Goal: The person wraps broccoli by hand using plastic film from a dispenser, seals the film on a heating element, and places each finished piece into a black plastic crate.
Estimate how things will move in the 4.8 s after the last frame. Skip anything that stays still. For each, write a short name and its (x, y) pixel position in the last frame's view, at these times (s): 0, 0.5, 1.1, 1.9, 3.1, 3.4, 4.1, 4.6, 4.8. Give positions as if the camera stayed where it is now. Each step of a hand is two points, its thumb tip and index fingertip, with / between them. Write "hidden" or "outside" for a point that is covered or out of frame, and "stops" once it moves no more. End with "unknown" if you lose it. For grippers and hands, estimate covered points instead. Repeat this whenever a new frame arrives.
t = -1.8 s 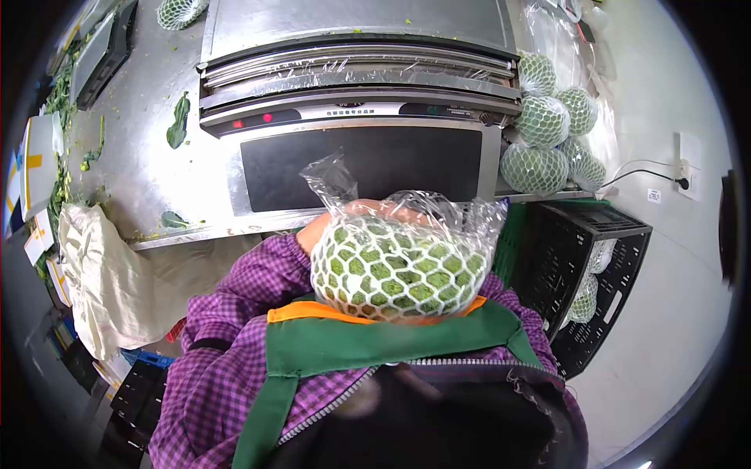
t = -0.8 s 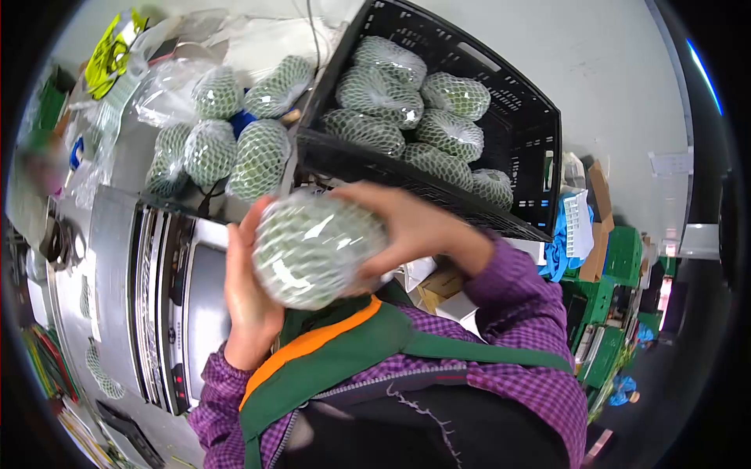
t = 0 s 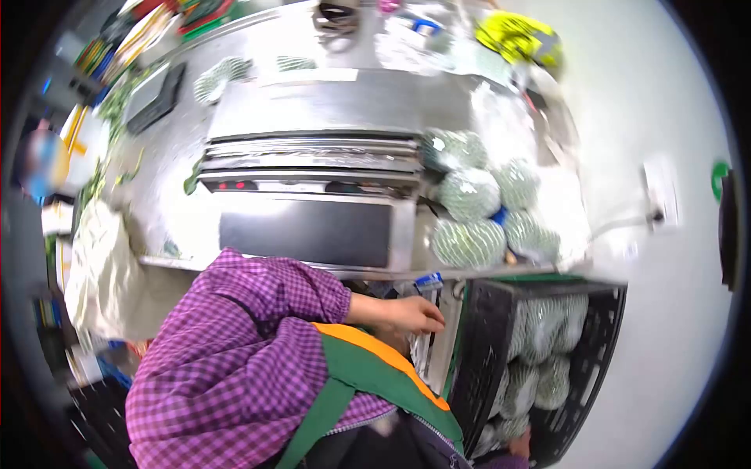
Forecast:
broccoli in white foam net: (221, 79) (221, 79) (221, 79) (275, 80) (223, 65) (304, 109) (292, 253) (291, 262) (289, 256)
left hand: (441, 327)/(442, 325) (262, 178)/(276, 176) (190, 85)/(186, 100) (229, 100)/(229, 77) (124, 94)/(122, 113) (262, 82)/(275, 91) (246, 208)/(263, 242) (227, 268)/(238, 281) (210, 241)/(216, 249)
right hand: (515, 424)/(540, 409) (607, 209)/(607, 197) (221, 51)/(239, 47) (286, 87)/(311, 53) outside (344, 71)/(341, 75) (324, 227)/(300, 244) (350, 257)/(339, 274) (378, 233)/(366, 243)

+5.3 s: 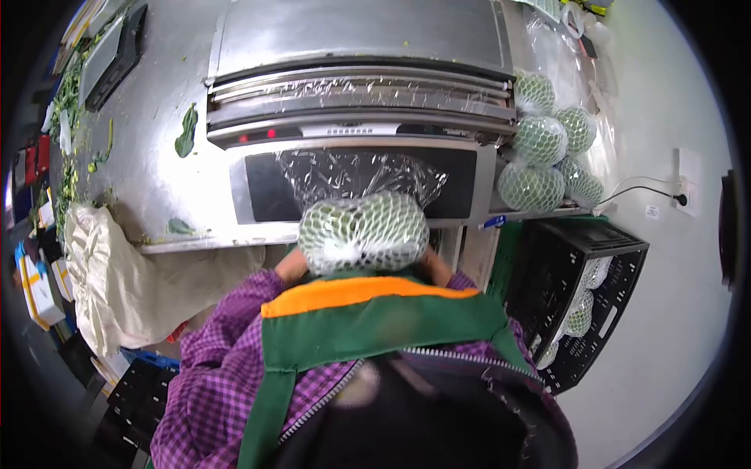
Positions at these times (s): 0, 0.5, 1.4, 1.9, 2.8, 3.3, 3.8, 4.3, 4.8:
broccoli in white foam net: (363, 233) (367, 278) (418, 263) (565, 363) (566, 359) (557, 347) hidden hidden hidden
left hand: (341, 234)/(349, 231) (366, 201)/(395, 208) (440, 213)/(439, 208) (607, 383)/(602, 381) (534, 359)/(551, 367) (567, 341)/(582, 346) (568, 343)/(577, 332) outside outside
right hand: (399, 230)/(392, 228) (402, 236)/(384, 231) (475, 297)/(477, 258) (577, 375)/(576, 347) (574, 371)/(572, 386) (568, 358)/(564, 359) (618, 305)/(621, 299) outside outside

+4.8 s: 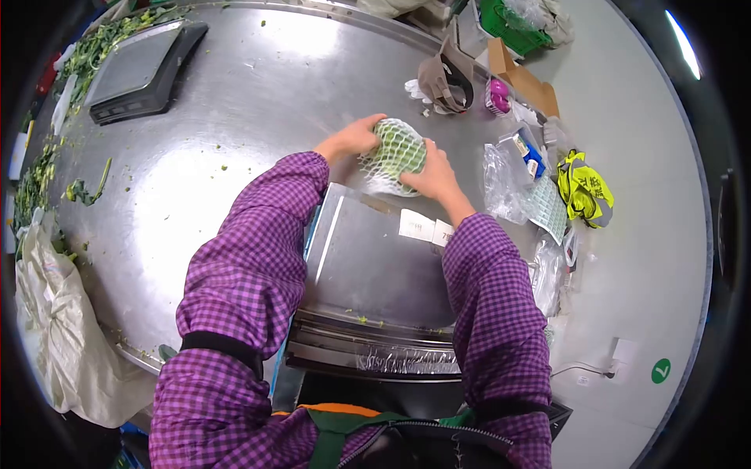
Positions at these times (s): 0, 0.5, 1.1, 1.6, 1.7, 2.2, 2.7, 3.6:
broccoli in white foam net: (393, 154) (485, 278) (463, 297) (463, 297) (463, 297) (465, 342) (398, 417) (367, 410)
left hand: (379, 139)/(386, 117) (475, 278)/(454, 272) (379, 358)/(365, 341) (418, 456)/(427, 465) (471, 283)/(463, 265) (446, 391)/(472, 319) (375, 407)/(394, 433) (335, 420)/(333, 430)
right hand: (402, 177)/(428, 140) (535, 271)/(510, 267) (484, 357)/(490, 352) (610, 400)/(600, 402) (572, 308)/(561, 293) (502, 386)/(514, 328) (452, 408)/(433, 430) (409, 418)/(403, 416)

